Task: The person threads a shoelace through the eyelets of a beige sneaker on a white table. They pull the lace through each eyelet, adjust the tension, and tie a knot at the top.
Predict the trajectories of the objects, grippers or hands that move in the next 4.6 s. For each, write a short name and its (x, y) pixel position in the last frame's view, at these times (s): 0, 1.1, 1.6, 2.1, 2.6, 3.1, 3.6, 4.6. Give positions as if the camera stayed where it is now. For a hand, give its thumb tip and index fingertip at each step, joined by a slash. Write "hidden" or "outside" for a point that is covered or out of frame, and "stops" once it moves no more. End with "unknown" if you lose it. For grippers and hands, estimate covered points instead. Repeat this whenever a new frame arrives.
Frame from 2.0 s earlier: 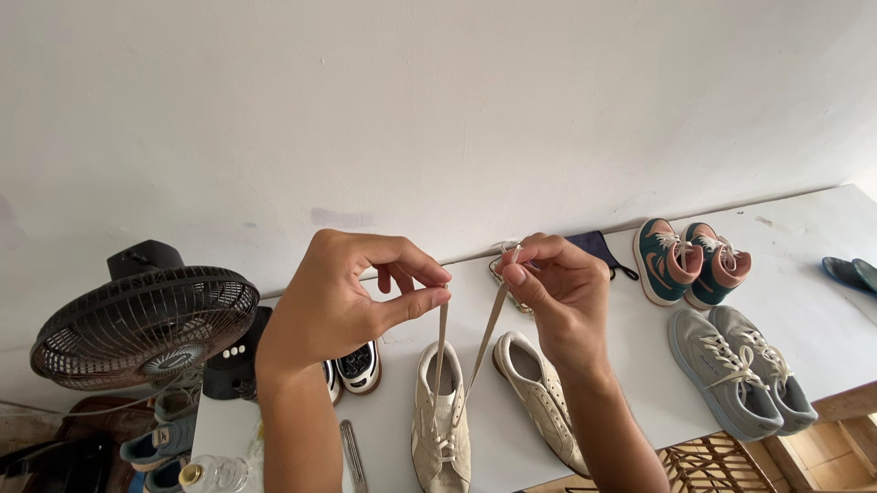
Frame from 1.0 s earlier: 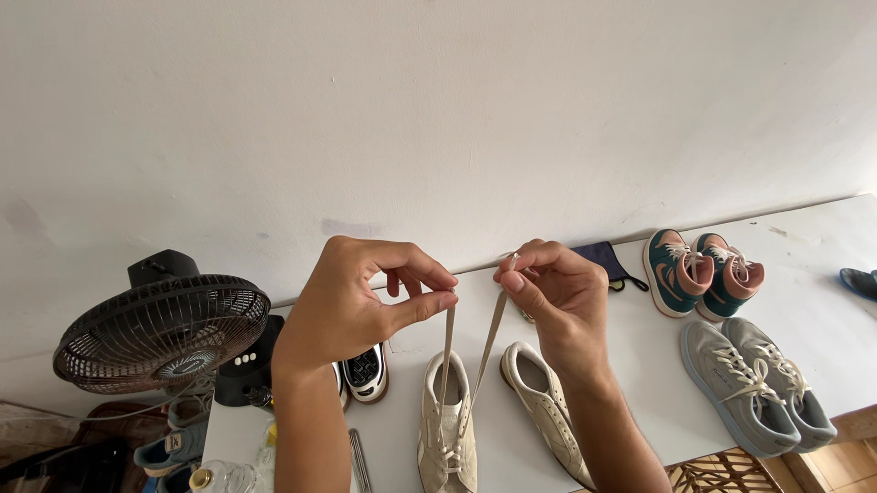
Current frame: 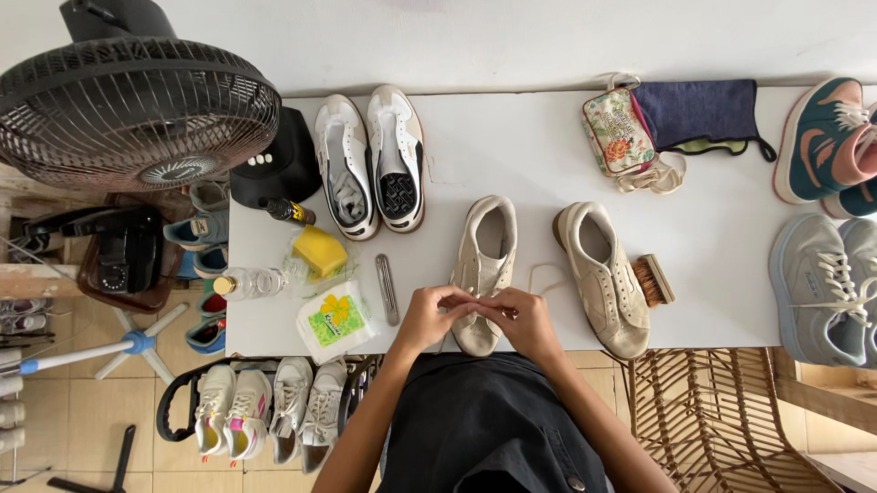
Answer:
cream flat shoelace: (476, 305) (480, 293) (479, 294) (474, 283) (485, 290) stops
left hand: (480, 307)/(478, 300) (472, 288)/(468, 275) (468, 280)/(470, 275) (359, 307)/(345, 290) (475, 283)/(463, 282) (469, 279)/(463, 283) (439, 279)/(436, 295) (468, 283)/(460, 279)
right hand: (476, 310)/(476, 300) (476, 278)/(479, 278) (480, 277)/(488, 286) (487, 296)/(487, 280) (507, 296)/(512, 278) (512, 286)/(508, 298) (498, 299)/(501, 287) (485, 256)/(492, 264)

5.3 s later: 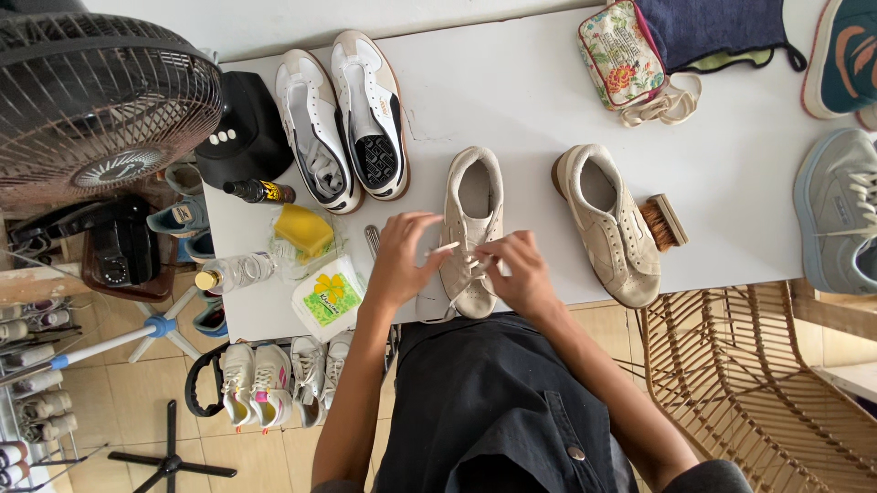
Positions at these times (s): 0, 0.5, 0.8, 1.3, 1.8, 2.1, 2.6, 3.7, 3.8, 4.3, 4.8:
left hand: (454, 248)/(443, 217) (410, 242)/(399, 244) (492, 278)/(494, 233) (488, 249)/(486, 245) (476, 236)/(472, 235) (483, 236)/(478, 236) (484, 239)/(480, 236) (461, 266)/(449, 263) (465, 265)/(461, 259) (467, 244)/(452, 247) (444, 248)/(434, 260)
right hand: (479, 254)/(476, 253) (560, 232)/(562, 235) (488, 258)/(488, 252) (492, 243)/(484, 238) (500, 219)/(496, 220) (510, 220)/(500, 218) (499, 244)/(500, 236) (507, 271)/(515, 290) (535, 296)/(548, 311) (487, 241)/(496, 245) (506, 247)/(514, 255)

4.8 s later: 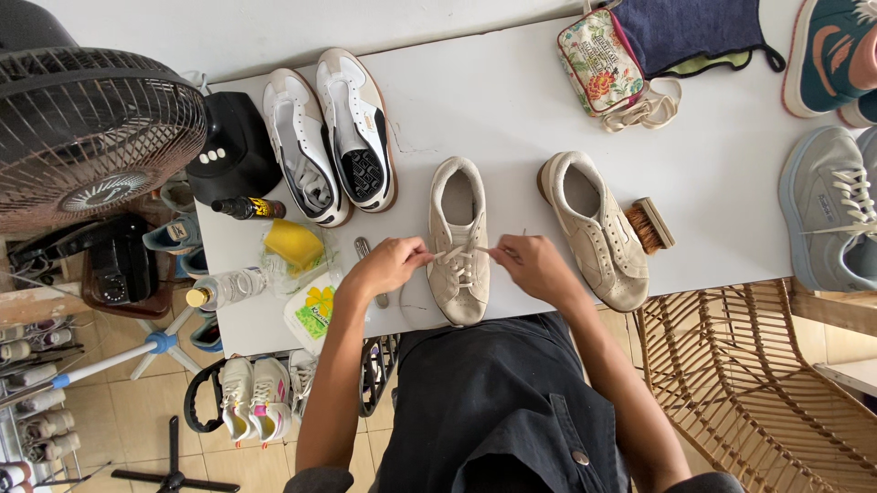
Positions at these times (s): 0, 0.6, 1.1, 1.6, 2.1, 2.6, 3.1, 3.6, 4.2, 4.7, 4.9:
cream flat shoelace: (462, 259) (458, 274) (461, 334) (463, 348) (465, 369) (462, 384) (458, 373) (462, 276) (458, 266) stops
left hand: (430, 258)/(421, 270) (354, 322)/(385, 330) (465, 179)/(453, 111) (477, 196)/(444, 175) (481, 234)/(453, 202) (487, 240)/(470, 212) (485, 214)/(467, 191) (444, 314)/(446, 315) (458, 250)/(439, 238) (449, 250)/(437, 239) (450, 247)/(437, 236)
right hand: (491, 255)/(500, 263) (512, 292)/(498, 287) (523, 158)/(537, 148) (541, 139)/(553, 131) (563, 176)/(570, 172) (563, 187)/(565, 176) (557, 178)/(559, 172) (530, 192)/(521, 190) (463, 247)/(463, 248) (450, 242)/(452, 239) (448, 244)/(451, 242)

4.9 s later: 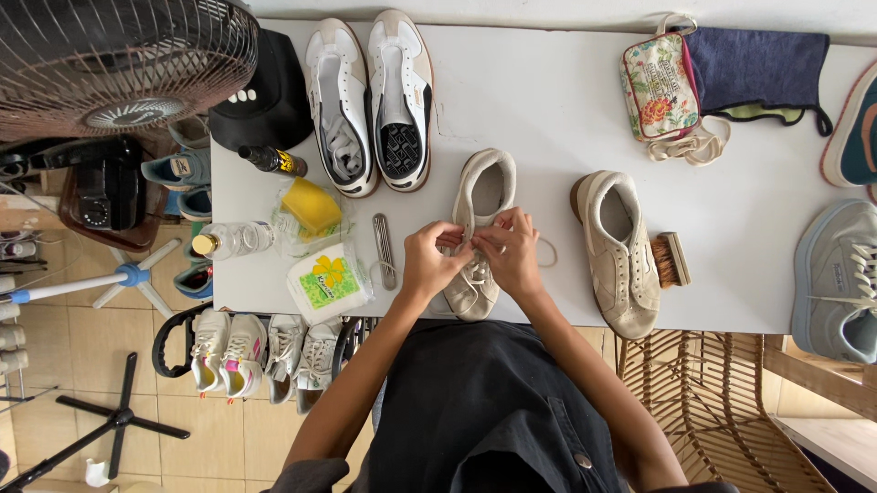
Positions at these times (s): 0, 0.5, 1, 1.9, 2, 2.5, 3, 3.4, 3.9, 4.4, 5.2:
cream flat shoelace: (476, 263) (473, 264) (476, 259) (480, 252) (482, 251) (479, 252) (493, 247) (492, 260) (494, 259) (495, 256) (492, 250)
left hand: (475, 243)/(464, 229) (463, 235)/(464, 233) (477, 254)/(456, 228) (475, 253)/(467, 235) (480, 247)/(471, 235) (458, 245)/(454, 200) (442, 218)/(440, 222) (500, 280)/(515, 246) (502, 269)/(509, 250) (501, 254)/(501, 248) (503, 233)/(503, 233)
right hand: (472, 240)/(475, 238) (479, 248)/(491, 241) (491, 259)/(503, 254) (485, 223)/(494, 230) (487, 222)/(494, 226) (485, 264)/(474, 259) (560, 257)/(559, 258) (503, 269)/(499, 266) (503, 261)/(502, 258) (508, 249)/(507, 246) (512, 230)/(514, 224)

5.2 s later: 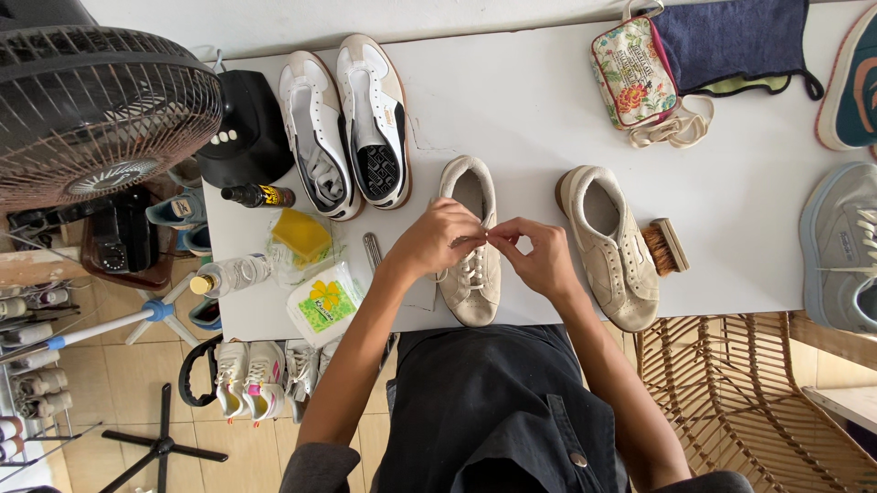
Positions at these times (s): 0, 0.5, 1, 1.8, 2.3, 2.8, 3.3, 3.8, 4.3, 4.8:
cream flat shoelace: (474, 260) (478, 258) (478, 257) (478, 262) (481, 258) (476, 262) (476, 265) (475, 262) (475, 263) (511, 337)
left hand: (485, 242)/(484, 242) (477, 237)/(473, 238) (483, 238)/(479, 238) (479, 247)/(465, 246) (478, 253)/(469, 246) (453, 272)/(444, 267) (463, 247)/(457, 245) (457, 249)/(451, 233) (402, 280)/(405, 295) (471, 246)/(452, 309)
right hand: (491, 238)/(491, 233) (489, 231)/(495, 225) (490, 231)/(502, 223) (584, 243)/(582, 242) (584, 267)/(591, 269) (487, 245)/(499, 248) (485, 250)/(499, 243) (488, 248)/(500, 244) (526, 265)/(523, 259) (571, 264)/(569, 252)

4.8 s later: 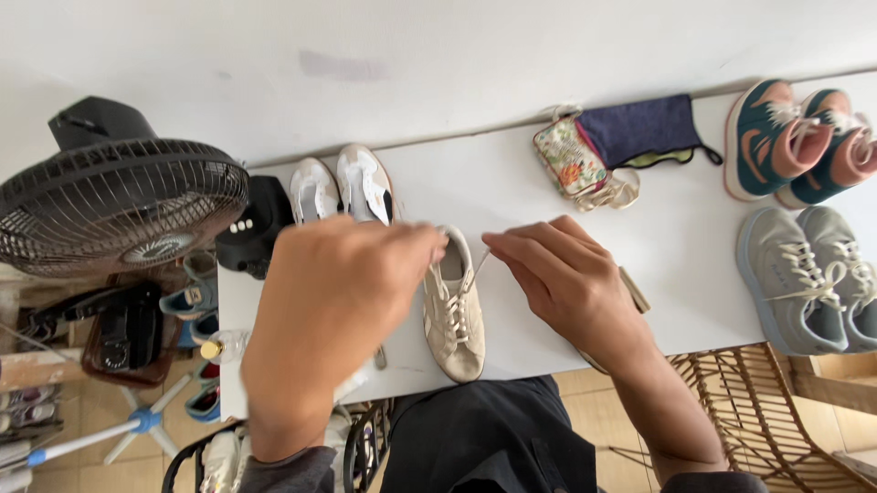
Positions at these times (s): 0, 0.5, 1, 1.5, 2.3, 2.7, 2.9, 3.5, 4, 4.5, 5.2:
cream flat shoelace: (456, 301) (455, 314) (450, 322) (453, 332) (455, 319) stops
left hand: (421, 236)/(411, 277) (454, 223)/(446, 212) (446, 230)/(445, 219) (451, 233)/(451, 222) (453, 302)/(445, 293) (453, 302)/(452, 303) (448, 299)/(447, 298) (454, 302)/(435, 293) (443, 301)/(436, 291) stops
right hand: (495, 252)/(488, 240) (479, 194)/(491, 173) (484, 193)/(495, 190) (483, 196)/(492, 194) (454, 305)/(454, 297) (452, 306)/(452, 300) (455, 302)/(456, 296) (450, 293)/(453, 291) (448, 291)/(446, 287) (445, 290)/(443, 289) (441, 288)/(440, 284)

